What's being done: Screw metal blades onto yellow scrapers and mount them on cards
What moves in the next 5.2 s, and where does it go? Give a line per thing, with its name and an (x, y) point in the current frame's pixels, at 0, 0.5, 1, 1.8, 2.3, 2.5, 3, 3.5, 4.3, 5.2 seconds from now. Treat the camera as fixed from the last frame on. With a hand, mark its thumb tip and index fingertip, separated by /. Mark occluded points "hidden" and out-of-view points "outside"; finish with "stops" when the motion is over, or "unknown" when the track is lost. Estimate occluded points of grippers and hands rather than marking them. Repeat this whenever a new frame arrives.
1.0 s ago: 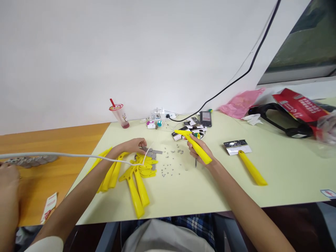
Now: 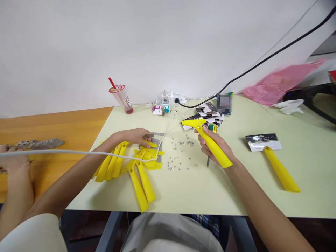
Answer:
yellow scraper handle: (211, 143) (209, 149) (214, 153) (212, 155) (207, 156) (208, 156) (207, 156) (202, 159) stops
green and yellow screwdriver: (211, 131) (206, 134) (209, 135) (209, 135) (213, 139) (217, 139) (216, 140) (207, 142) (206, 139) (203, 140)
yellow clamp plate: (149, 145) (172, 120) (189, 131) (193, 130) (197, 129) (202, 128) (202, 128) (191, 133) stops
metal scraper blade: hidden (162, 116) hidden hidden hidden (175, 113) (183, 109) (185, 129) (189, 128) (191, 127)
left hand: (151, 148)/(147, 143) (177, 126)/(180, 123) (184, 131)/(202, 131) (191, 131)/(209, 129) (192, 117)/(198, 110) (185, 115)/(182, 113) (189, 111)/(179, 117) (199, 124)/(195, 130) (197, 130)/(197, 130) (198, 131)/(194, 131)
right hand: (200, 125)/(194, 132) (195, 132)/(195, 137) (195, 134)/(193, 141) (195, 132)/(191, 143) (196, 133)/(197, 143) (200, 132)/(199, 142) (199, 132)/(198, 142) (190, 137)/(194, 148) (190, 136)/(191, 146) (188, 134)/(191, 147)

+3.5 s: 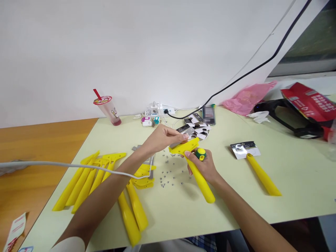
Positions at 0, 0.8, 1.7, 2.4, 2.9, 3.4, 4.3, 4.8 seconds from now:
metal scraper blade: (178, 142) (181, 141) (184, 140) (184, 141) (186, 140) (184, 141) (185, 141) (183, 143)
left hand: (191, 138)/(187, 143) (189, 143)/(189, 143) (190, 144)/(186, 143) (191, 141)/(187, 151) (190, 143)/(187, 144) (190, 144)/(187, 146) (191, 144)/(191, 146) (189, 149)/(184, 153)

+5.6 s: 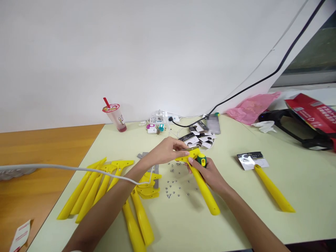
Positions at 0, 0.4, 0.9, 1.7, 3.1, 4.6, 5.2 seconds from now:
yellow scraper handle: (200, 181) (201, 181) (204, 181) (202, 179) (212, 167) (210, 171) (211, 172)
green and yellow screwdriver: (201, 161) (202, 161) (206, 162) (205, 161) (212, 149) (208, 152) (205, 152)
yellow clamp plate: (188, 155) (189, 155) (192, 155) (193, 153) (200, 144) (194, 148) (194, 149)
metal scraper blade: (189, 150) (191, 150) (192, 150) (192, 149) (199, 141) (193, 145) (193, 146)
left hand: (193, 155)/(192, 154) (195, 154)/(189, 154) (196, 152)/(195, 154) (192, 149)/(194, 149) (172, 169)/(173, 168) (178, 159)/(176, 161) (190, 160)/(191, 164)
right hand: (187, 157)/(190, 171) (186, 160)/(191, 171) (190, 157)/(193, 172) (191, 155)/(194, 170) (199, 143)/(199, 152) (194, 147)/(194, 158) (191, 149)/(196, 160)

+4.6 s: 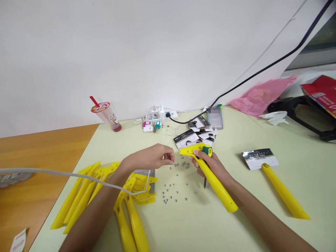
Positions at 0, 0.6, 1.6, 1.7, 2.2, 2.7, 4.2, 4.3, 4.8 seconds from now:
green and yellow screwdriver: (207, 153) (203, 154) (199, 156) (200, 155) (202, 154) (212, 156) (215, 153) (216, 153) (211, 154)
yellow clamp plate: (192, 149) (191, 151) (190, 153) (190, 153) (189, 153) (195, 149) (200, 146) (200, 145) (196, 147)
metal scraper blade: (191, 146) (190, 147) hidden hidden (187, 150) (194, 146) (200, 142) (200, 142) (195, 144)
left hand: (173, 163)/(172, 165) (186, 165)/(188, 168) (185, 162)/(183, 165) (186, 160)/(186, 161) (184, 154)/(181, 154) (187, 145)/(185, 146) (179, 167)/(181, 177) (183, 176)/(183, 183) (189, 190)/(187, 189)
right hand: (191, 149)/(192, 160) (188, 151)/(193, 162) (185, 154)/(188, 161) (186, 154)/(186, 160) (188, 153)/(186, 160) (195, 150)/(194, 157) (197, 147)/(202, 154) (197, 147)/(202, 153) (193, 150)/(199, 157)

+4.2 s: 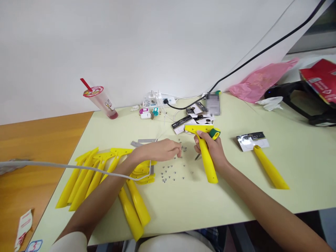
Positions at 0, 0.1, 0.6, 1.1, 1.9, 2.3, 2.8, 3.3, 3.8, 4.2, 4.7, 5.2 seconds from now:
yellow scraper handle: (205, 153) (206, 153) (204, 156) (204, 156) (200, 163) (200, 163) (202, 161) (203, 159) (204, 158) (207, 154) (207, 156) (205, 162)
green and yellow screwdriver: (213, 135) (213, 135) (208, 136) (208, 137) (201, 142) (200, 143) (204, 139) (205, 138) (206, 137) (211, 134) (205, 135) (200, 141)
yellow clamp plate: (198, 129) (198, 129) (194, 131) (193, 132) (189, 138) (188, 138) (191, 136) (192, 134) (191, 133) (195, 130) (191, 134) (183, 141)
metal scraper blade: (198, 125) (198, 125) (193, 127) (192, 128) (187, 134) (187, 134) (190, 132) (191, 130) (190, 129) (195, 126) (190, 130) (182, 137)
left hand: (177, 150)/(179, 159) (181, 158)/(181, 165) (187, 171)/(185, 170) (187, 170)/(182, 166) (190, 144)/(179, 141) (189, 146)/(178, 143) (190, 137)/(185, 139) (188, 133)/(189, 133) (172, 125)/(175, 122) (172, 138)/(173, 139) (175, 160)/(175, 159) (177, 145)/(175, 146)
right hand: (195, 130)/(200, 137) (195, 130)/(200, 137) (191, 133)/(196, 140) (190, 134)/(195, 142) (184, 142)/(187, 150) (183, 143)/(188, 153) (186, 137)/(190, 145) (187, 137)/(190, 143) (189, 134)/(195, 142) (193, 130)/(196, 137) (188, 136)/(193, 140) (183, 144)/(187, 146)

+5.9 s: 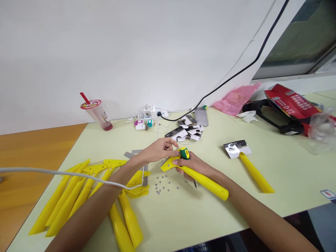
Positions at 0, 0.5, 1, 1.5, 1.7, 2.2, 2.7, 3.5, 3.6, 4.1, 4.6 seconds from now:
yellow scraper handle: (197, 177) (197, 177) (197, 179) (196, 177) (195, 167) (195, 160) (190, 164) (194, 164) (193, 163) (177, 147) (162, 138)
green and yellow screwdriver: (185, 155) (184, 157) (184, 159) (186, 155) (194, 147) (197, 142) (192, 146) (195, 144) (196, 143) (184, 126) (175, 120)
yellow clamp plate: (170, 163) (169, 165) (169, 167) (171, 160) (179, 145) (183, 138) (179, 141) (181, 142) (181, 141) (172, 122) (163, 117)
metal scraper blade: (166, 161) (166, 162) (166, 165) (168, 156) (178, 141) (183, 135) (179, 138) (180, 139) (181, 138) (171, 118) (163, 114)
left hand: (182, 154)/(178, 149) (181, 155)/(179, 156) (181, 160)/(178, 158) (178, 147)/(177, 146) (172, 137)/(173, 139) (176, 143)/(173, 136) (176, 150)/(178, 133) (176, 143)/(179, 132) (180, 143)/(183, 133) (188, 151)/(175, 123) (165, 142)/(168, 120)
right hand: (172, 164)/(178, 166) (172, 165)/(176, 165) (171, 168)/(177, 171) (172, 161)/(179, 167) (178, 147)/(181, 152) (184, 139)/(180, 143) (178, 143)/(174, 142) (181, 142)/(178, 141) (181, 141)/(180, 141) (169, 125)/(171, 129) (160, 119)/(162, 122)

